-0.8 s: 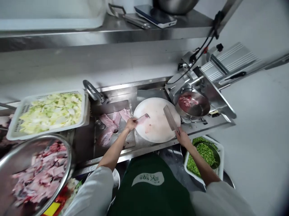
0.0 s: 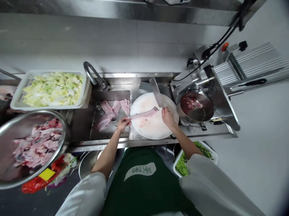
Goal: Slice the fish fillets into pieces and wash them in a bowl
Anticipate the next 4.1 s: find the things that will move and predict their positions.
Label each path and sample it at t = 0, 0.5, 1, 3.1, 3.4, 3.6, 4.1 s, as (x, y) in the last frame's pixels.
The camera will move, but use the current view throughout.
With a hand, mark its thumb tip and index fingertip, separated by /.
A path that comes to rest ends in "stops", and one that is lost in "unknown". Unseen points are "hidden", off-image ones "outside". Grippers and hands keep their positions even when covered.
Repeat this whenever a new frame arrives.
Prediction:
steel cleaver: (157, 94) (151, 107) (147, 101) (148, 131) (157, 119) (163, 112) hidden
narrow fish strip: (143, 114) (141, 117) (139, 116) (146, 114) (150, 113) (152, 113) (140, 107)
left hand: (133, 117)/(129, 119) (132, 119)/(129, 120) (132, 120)/(130, 121) (136, 116)/(137, 115) (145, 114)/(145, 109) (151, 109)/(150, 104) (144, 108)/(144, 104)
right hand: (162, 111)/(164, 112) (159, 115)/(160, 116) (154, 117)/(155, 118) (160, 141)/(161, 145) unknown

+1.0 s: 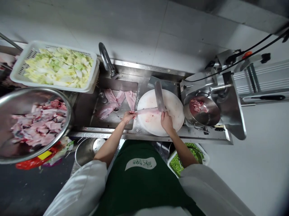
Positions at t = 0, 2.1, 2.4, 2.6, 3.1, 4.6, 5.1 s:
steel cleaver: (160, 97) (157, 128) (166, 118) (172, 112) hidden hidden (159, 111)
narrow fish strip: (146, 111) (154, 110) (157, 110) (159, 109) (149, 102) hidden hidden
large pink fish fillet: (107, 110) (107, 110) (107, 110) (107, 110) (107, 110) (109, 108) (114, 118)
left hand: (139, 114)/(136, 114) (143, 110)/(144, 110) (152, 110)/(152, 105) (159, 105)/(158, 100) (154, 104)/(154, 100) (104, 106)/(103, 107) (114, 109)/(111, 112)
right hand: (162, 114)/(162, 115) (164, 139)/(164, 142) unknown

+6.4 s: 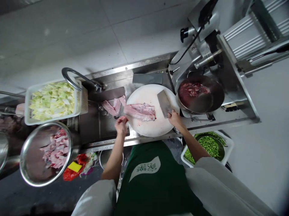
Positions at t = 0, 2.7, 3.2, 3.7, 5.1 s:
steel cleaver: (165, 104) (143, 106) (143, 106) (139, 101) (113, 124)
large pink fish fillet: (141, 112) (99, 105) (94, 106) hidden (91, 111)
right hand: (169, 114)/(170, 112) (99, 101)/(101, 101) (95, 106)/(95, 106) (146, 107)/(148, 105) (124, 136)/(125, 135)

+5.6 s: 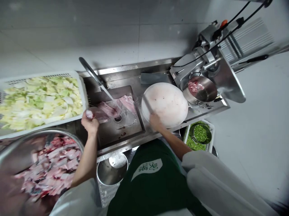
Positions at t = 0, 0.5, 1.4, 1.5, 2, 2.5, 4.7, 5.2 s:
steel cleaver: (149, 105) (109, 100) (163, 98) (172, 101) (190, 111) (175, 97) (175, 108) (176, 104)
large pink fish fillet: (100, 114) (96, 145) (111, 119) (122, 106) (166, 101) (164, 104) (164, 101) (163, 101)
left hand: (95, 115)/(91, 111) (98, 146)/(94, 141) (112, 115)/(107, 116) (123, 104)/(116, 104) (156, 113)/(153, 111) (166, 120)/(167, 118) (156, 110)/(155, 109) (158, 111)/(156, 108)
right hand: (151, 118)/(150, 119) (121, 104)/(123, 106) (170, 104)/(172, 104) (179, 108)/(179, 108) (193, 119)/(193, 120) (178, 107)/(176, 106) (171, 117)/(169, 119) (173, 114)/(173, 115)

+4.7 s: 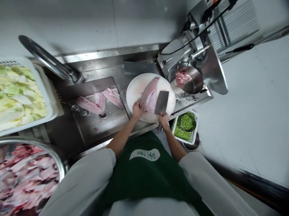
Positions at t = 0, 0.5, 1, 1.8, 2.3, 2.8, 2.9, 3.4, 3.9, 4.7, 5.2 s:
steel cleaver: (162, 103) (162, 98) (154, 98) (137, 97) (141, 99) (152, 105) (142, 99) (167, 113) (145, 103) (155, 95) (153, 96)
small fish fillet end piece: hidden hidden hidden hidden hidden hidden hidden (141, 113) (143, 112) (141, 111) (135, 111)
left hand: (143, 105)/(142, 104) (145, 106)/(143, 103) (146, 107)/(143, 102) (141, 111)/(140, 111) (142, 107)/(141, 106) (143, 107)/(143, 109) (143, 108)/(144, 108) (142, 108)/(142, 109) (143, 111)/(142, 111) (140, 105)/(138, 106) (146, 100)/(146, 99)

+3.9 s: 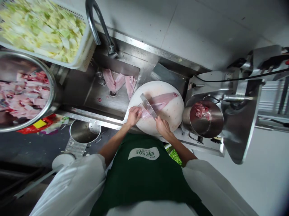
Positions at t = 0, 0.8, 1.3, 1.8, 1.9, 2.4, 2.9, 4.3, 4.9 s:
steel cleaver: (149, 106) (163, 106) (160, 106) (158, 103) (161, 108) (171, 125) (170, 100) (173, 125) (153, 112)
small fish fillet end piece: (142, 113) (140, 111) (135, 107) (135, 107) (135, 107) (135, 107) (135, 107) hidden (140, 114)
left hand: (141, 112)/(141, 112) (142, 105)/(140, 105) (152, 105)/(152, 104) (153, 105)/(153, 104) (153, 105)/(154, 105) (151, 105)/(152, 104) (165, 100)/(164, 102) unknown
right hand: (156, 120)/(157, 119) (168, 121)/(169, 121) (167, 119)/(167, 119) (164, 115)/(165, 114) (165, 116)/(165, 116) (179, 138)/(178, 137) (175, 111)/(175, 109) (176, 141)/(176, 142) (159, 124)/(159, 124)

